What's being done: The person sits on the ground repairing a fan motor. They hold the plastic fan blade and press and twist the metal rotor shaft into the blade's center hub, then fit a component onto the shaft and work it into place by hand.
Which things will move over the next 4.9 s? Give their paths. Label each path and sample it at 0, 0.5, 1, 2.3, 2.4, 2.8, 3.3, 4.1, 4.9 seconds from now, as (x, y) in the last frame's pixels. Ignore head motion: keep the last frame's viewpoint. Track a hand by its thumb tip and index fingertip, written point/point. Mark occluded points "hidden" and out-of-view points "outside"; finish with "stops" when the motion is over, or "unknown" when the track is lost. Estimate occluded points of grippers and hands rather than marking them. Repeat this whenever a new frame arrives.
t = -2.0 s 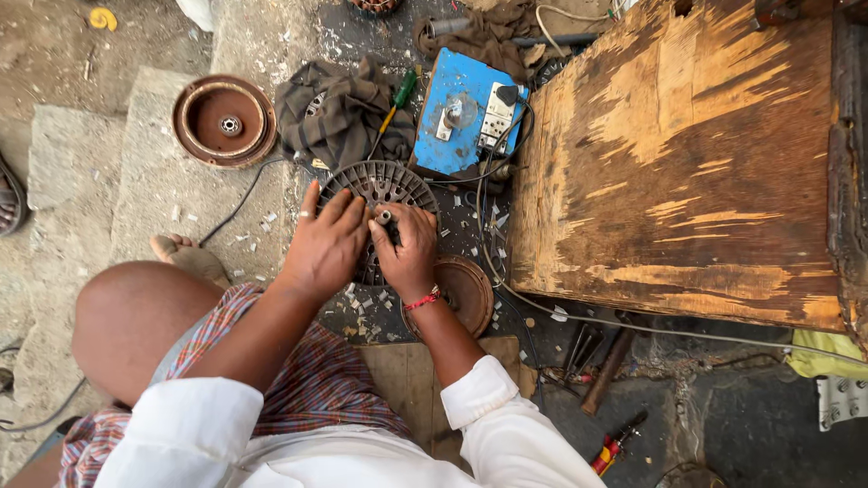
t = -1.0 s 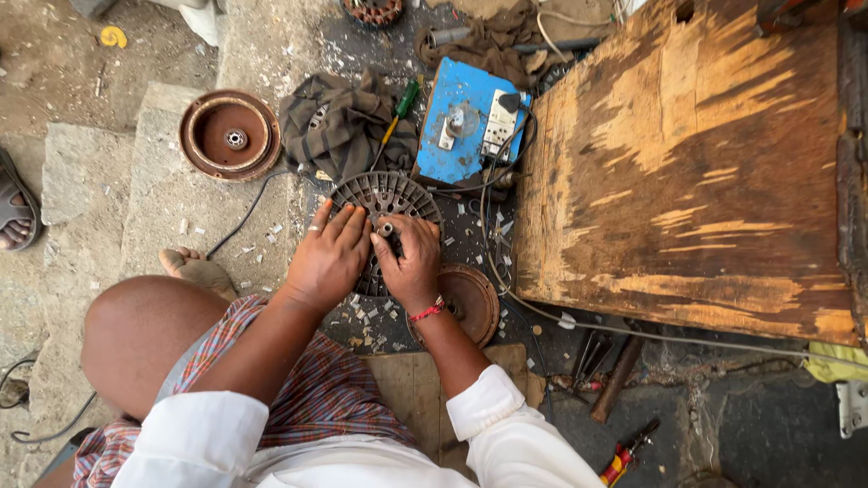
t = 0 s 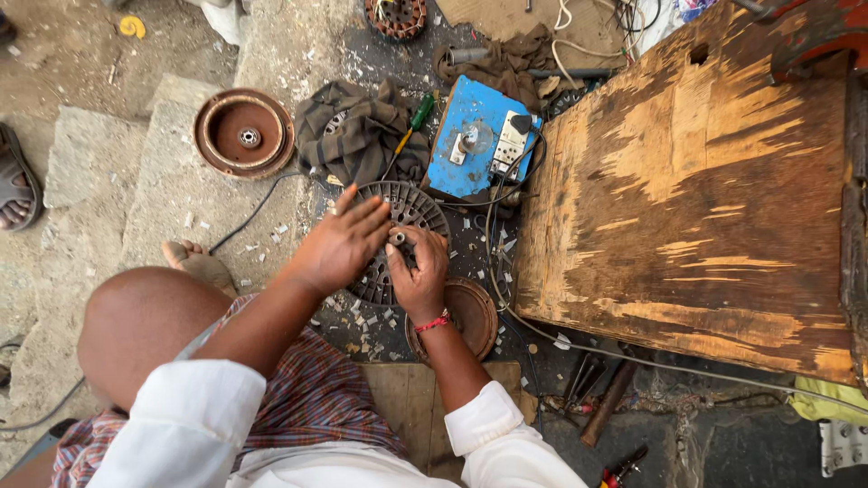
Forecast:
left hand: (383, 236)/(396, 213) (375, 243)/(393, 219) (378, 237)/(394, 212) (359, 269)/(371, 238) (359, 268)/(369, 237) (362, 263)/(373, 230) (370, 252)/(367, 218) (370, 250)/(367, 219) (322, 247)/(325, 236)

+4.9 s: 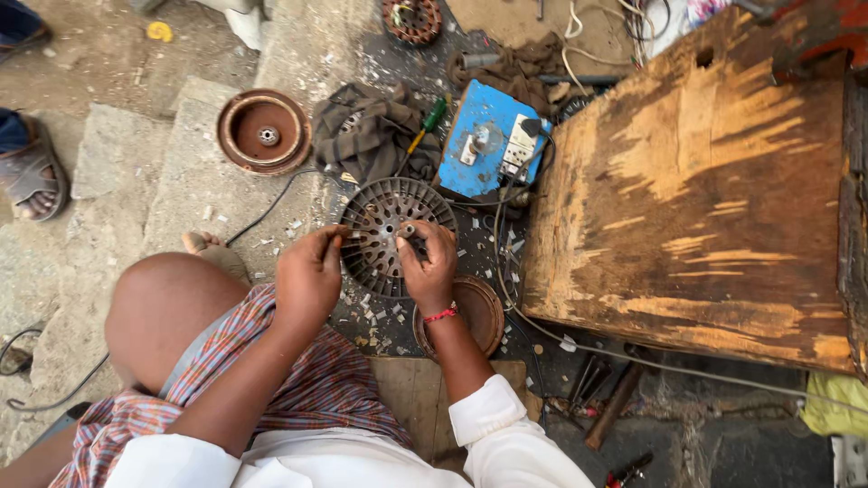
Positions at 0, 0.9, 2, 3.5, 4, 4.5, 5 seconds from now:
slotted metal motor core with shaft: (400, 236) (406, 227) (423, 216) stops
small piece of brown sandpaper: (340, 233) (387, 284) (417, 254) (412, 245) stops
left hand: (336, 244)/(339, 234) (383, 294)/(381, 275) (381, 291)/(403, 248) (380, 287)/(405, 245) (378, 286)/(398, 250) (378, 286)/(396, 256) (379, 285)/(395, 256)
right hand: (400, 237)/(406, 226) (403, 291)/(400, 281) (423, 260)/(420, 253) (419, 260)/(416, 250) (417, 254)/(412, 250) (418, 255)/(410, 253) (425, 251)/(411, 250)

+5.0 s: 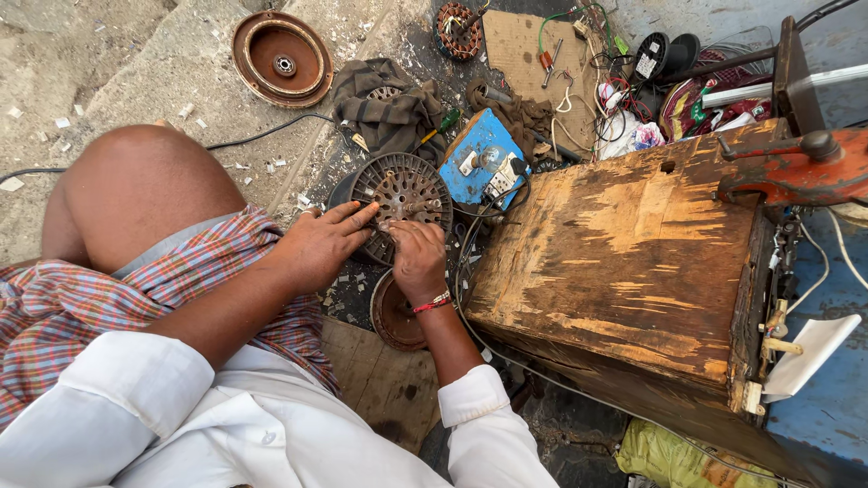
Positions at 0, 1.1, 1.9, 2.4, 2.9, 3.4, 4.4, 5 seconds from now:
small piece of brown sandpaper: (388, 225) (380, 207) (371, 197) (416, 219) (427, 217) (404, 243) (402, 243) (421, 232)
left hand: (342, 253)/(366, 232) (336, 257)/(364, 229) (338, 267)/(360, 247) (334, 268)/(363, 242) (337, 263)/(376, 225) (335, 267)/(376, 227) (338, 263)/(376, 227) (347, 264)/(389, 233)
right hand: (398, 236)/(387, 231) (393, 215)/(383, 209) (383, 216)/(374, 204) (422, 234)/(412, 227) (428, 228)/(419, 226) (414, 249)/(406, 244) (407, 252)/(399, 246) (431, 249)/(420, 233)

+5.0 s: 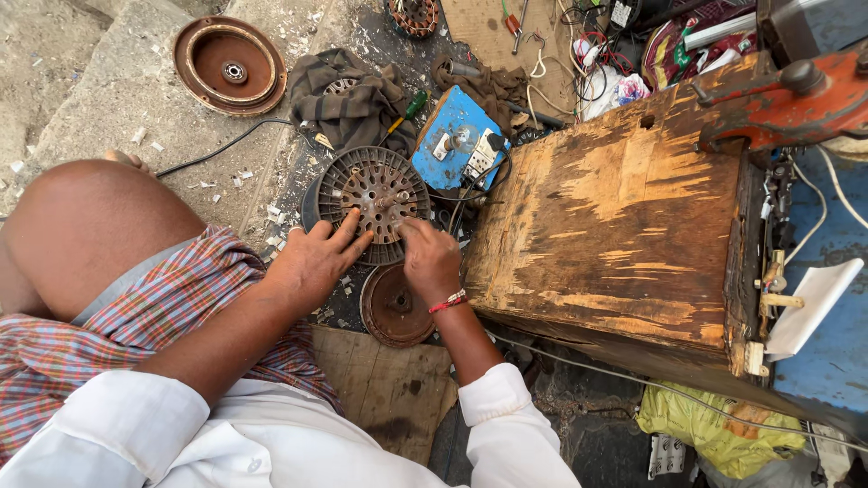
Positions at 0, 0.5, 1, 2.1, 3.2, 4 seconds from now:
small piece of brown sandpaper: (403, 224) (390, 223) (412, 198) (395, 210) (349, 203) (412, 211)
left hand: (330, 268)/(369, 230) (331, 265)/(368, 230) (329, 267)/(367, 230) (324, 270)/(365, 232) (315, 276)/(345, 233) (354, 241)/(365, 199)
right hand: (415, 239)/(401, 225) (396, 228)/(389, 222) (417, 207)/(409, 200) (401, 224)/(394, 214) (358, 220)/(348, 204) (412, 208)/(410, 200)

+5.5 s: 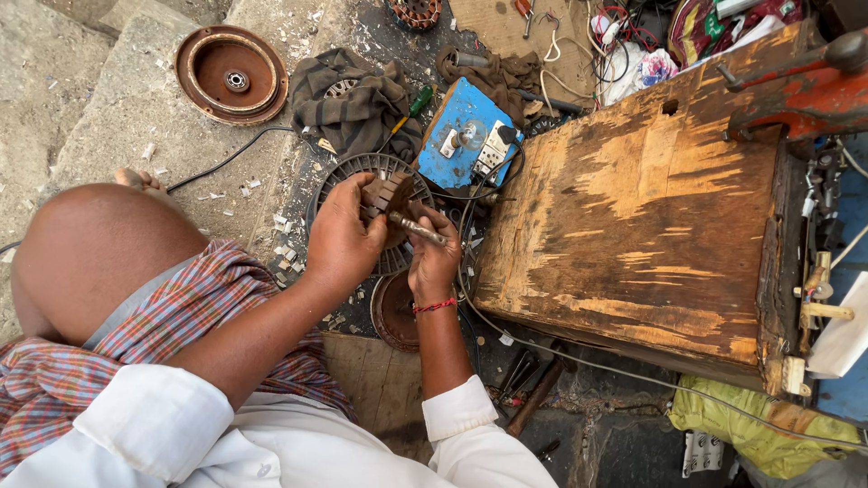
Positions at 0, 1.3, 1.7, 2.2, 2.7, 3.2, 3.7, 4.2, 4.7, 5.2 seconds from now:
slotted metal motor core with shaft: (387, 206) (325, 255) (296, 252) (313, 255) (364, 226) (381, 215) (372, 205) (375, 199) (382, 205) (382, 198)
small piece of brown sandpaper: (419, 214) (411, 185) (389, 248) (337, 259) (411, 226) (419, 226) (405, 223) (385, 223) hidden hidden
left hand: (379, 221)/(367, 180) (279, 204)/(356, 213) (239, 207)/(308, 206) (268, 210)/(315, 199) (345, 178)/(373, 184) (394, 167)/(388, 162) (375, 218)/(365, 180) (369, 211)/(368, 181) (374, 218)/(379, 187) (372, 207)/(371, 183)
right hand: (423, 211)/(424, 200) (426, 188)/(409, 188) (381, 243)/(381, 234) (356, 273)/(341, 248) (410, 228)/(409, 217) (417, 227)/(422, 216) (402, 224)/(403, 211) (382, 223)/(385, 216) (377, 230)/(381, 219) (372, 234)/(370, 221)

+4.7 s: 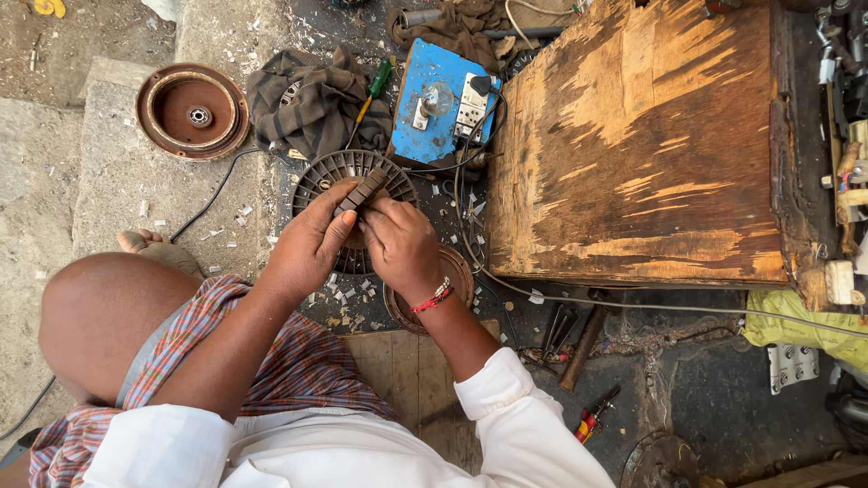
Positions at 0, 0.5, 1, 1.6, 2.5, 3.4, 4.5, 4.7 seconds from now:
slotted metal motor core with shaft: (361, 198) (360, 191) (363, 189) (363, 185) (374, 180) (350, 178) stops
left hand: (353, 214)/(353, 181) (351, 203)/(347, 178) (358, 202)/(352, 176) (366, 206)/(352, 170) (376, 202)/(360, 169) (350, 192)/(345, 164) (338, 202)/(337, 177) (343, 202)/(337, 173)
right hand: (365, 224)/(366, 212) (359, 230)/(353, 218) (384, 189)/(376, 182) (367, 216)/(365, 197) (378, 208)/(378, 198) (364, 200)/(366, 184) (353, 225)/(344, 212) (356, 202)/(356, 193)

